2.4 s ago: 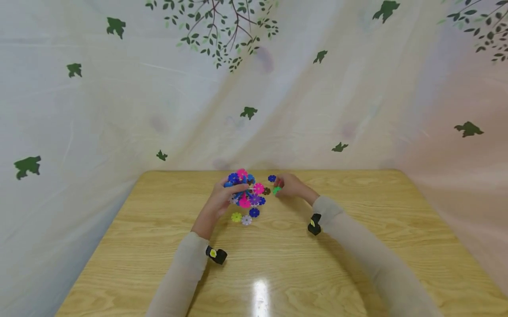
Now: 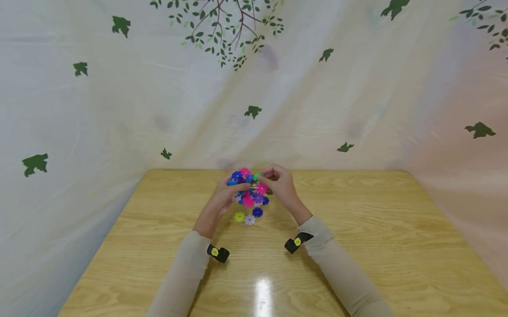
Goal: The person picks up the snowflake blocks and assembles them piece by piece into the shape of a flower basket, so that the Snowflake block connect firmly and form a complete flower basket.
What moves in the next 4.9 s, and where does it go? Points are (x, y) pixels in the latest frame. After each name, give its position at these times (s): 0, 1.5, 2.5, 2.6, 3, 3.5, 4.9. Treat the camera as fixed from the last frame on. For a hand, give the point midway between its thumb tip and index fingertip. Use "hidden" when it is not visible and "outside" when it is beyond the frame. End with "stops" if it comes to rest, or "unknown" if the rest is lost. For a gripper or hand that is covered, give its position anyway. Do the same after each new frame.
light green snowflake block: (256, 178) (255, 179) (256, 180) (257, 181) (259, 184) (262, 188) (262, 189)
brown snowflake block: (271, 192) (268, 191) (274, 200) (275, 198) (268, 176) (260, 175) (257, 179)
right hand: (260, 177) (270, 190) (276, 198) (276, 195) (271, 174) (262, 174) (259, 178)

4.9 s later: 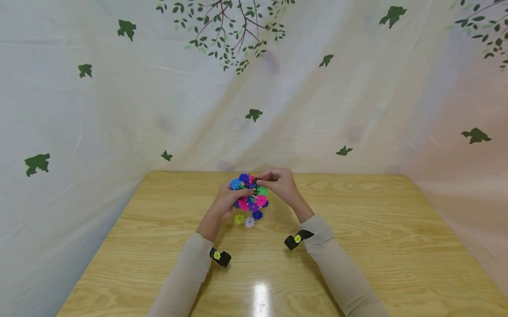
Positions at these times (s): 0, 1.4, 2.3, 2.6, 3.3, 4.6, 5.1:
brown snowflake block: (257, 180) (261, 179) (259, 177) (260, 179) (261, 185) stops
dark blue snowflake block: (266, 203) (266, 203) (265, 203) (271, 198) (265, 174) (258, 182) (256, 181)
left hand: (252, 184) (247, 177) (244, 176) (245, 177) (248, 182) stops
right hand: (259, 180) (268, 167) (265, 205) (271, 198) (267, 171) (259, 179) (258, 178)

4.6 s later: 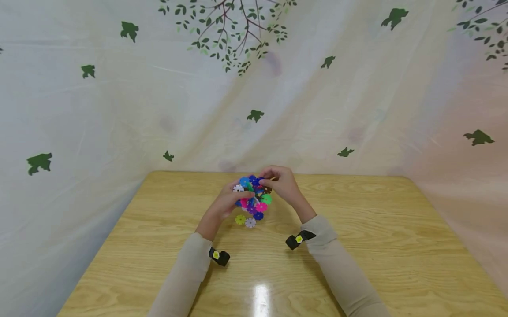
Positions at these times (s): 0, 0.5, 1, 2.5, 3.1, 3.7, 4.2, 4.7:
pink snowflake block: hidden hidden hidden (284, 184) (287, 188) (277, 174) (259, 176) (260, 177)
right hand: (260, 179) (259, 178) (265, 172) (285, 181) (288, 189) (277, 172) (260, 173) (259, 174)

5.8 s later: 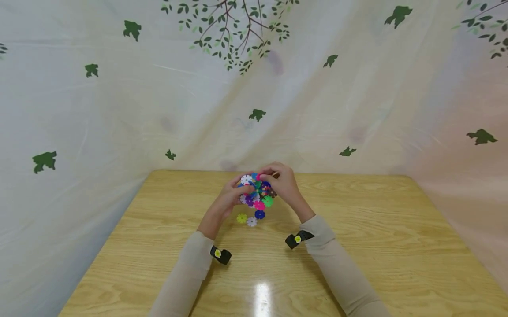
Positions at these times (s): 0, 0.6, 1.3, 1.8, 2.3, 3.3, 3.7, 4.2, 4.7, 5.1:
light green snowflake block: (268, 202) (259, 199) (256, 202) (254, 203) (254, 203) (256, 208) (257, 210) (259, 209) (258, 208) (260, 202)
brown snowflake block: (272, 193) (265, 192) (263, 197) (262, 198) (263, 199) (265, 204) (265, 206) (267, 206) (266, 205) (269, 197)
dark blue snowflake block: (267, 187) (265, 183) (265, 187) (265, 188) (265, 189) (268, 195) (269, 196) (270, 197) (269, 195) (271, 188)
pink snowflake block: (260, 177) (261, 173) (262, 177) (262, 178) (262, 179) (266, 185) (267, 186) (268, 187) (266, 186) (266, 176)
dark blue snowflake block: (278, 182) (278, 182) (278, 182) (278, 182) (278, 183) (265, 173) (259, 180) (257, 183) (255, 182) (257, 174)
right hand: (260, 175) (262, 170) (276, 169) (279, 181) (278, 184) (267, 170) (261, 175) (259, 177) (258, 177) (268, 175)

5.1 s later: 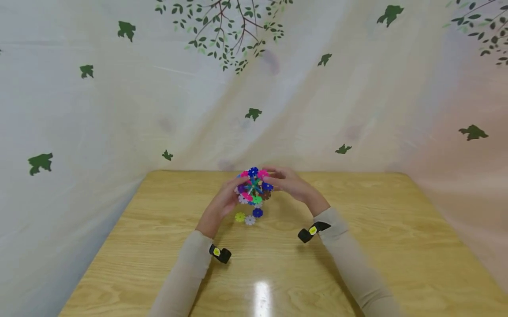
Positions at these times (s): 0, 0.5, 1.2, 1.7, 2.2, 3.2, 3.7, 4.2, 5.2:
multicolored snowflake block basket: (254, 187) (275, 184) (299, 199) (302, 199) (304, 197) stops
light green snowflake block: (257, 200) (281, 197) (304, 209) (306, 207) (307, 205) stops
dark blue snowflake block: (268, 187) (288, 182) (313, 196) (316, 194) stops
pink snowflake block: (263, 174) (284, 173) (309, 187) stops
dark blue snowflake block: (253, 173) (274, 170) (299, 184) stops
yellow snowflake block: (240, 217) (240, 217) (240, 217) (240, 217) (240, 217) (240, 217) (242, 217) (241, 216) (249, 196)
white snowflake block: (250, 220) (250, 220) (250, 220) (250, 220) (250, 220) (250, 220) (250, 220) (250, 219) (260, 193)
left hand: (250, 178) (267, 178) (290, 190) (291, 192) (294, 190) (268, 185) (243, 212) (241, 217) (249, 193)
right hand: (265, 174) (288, 180) (313, 194) (318, 194) (317, 192) (301, 178) (255, 211) (250, 222) (260, 191)

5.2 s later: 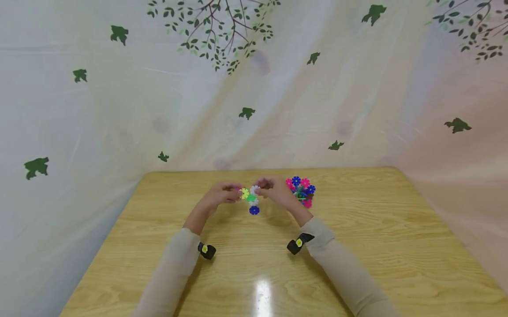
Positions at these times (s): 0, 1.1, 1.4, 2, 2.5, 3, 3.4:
yellow snowflake block: (245, 194) (249, 184) (250, 184) (242, 183) stops
white snowflake block: (255, 190) (256, 180) (256, 181) (248, 178) (245, 176) stops
left hand: (244, 191) (249, 180) (249, 181) (243, 180) stops
right hand: (255, 189) (256, 178) (256, 179) (253, 192) (253, 208) (256, 213) (257, 215)

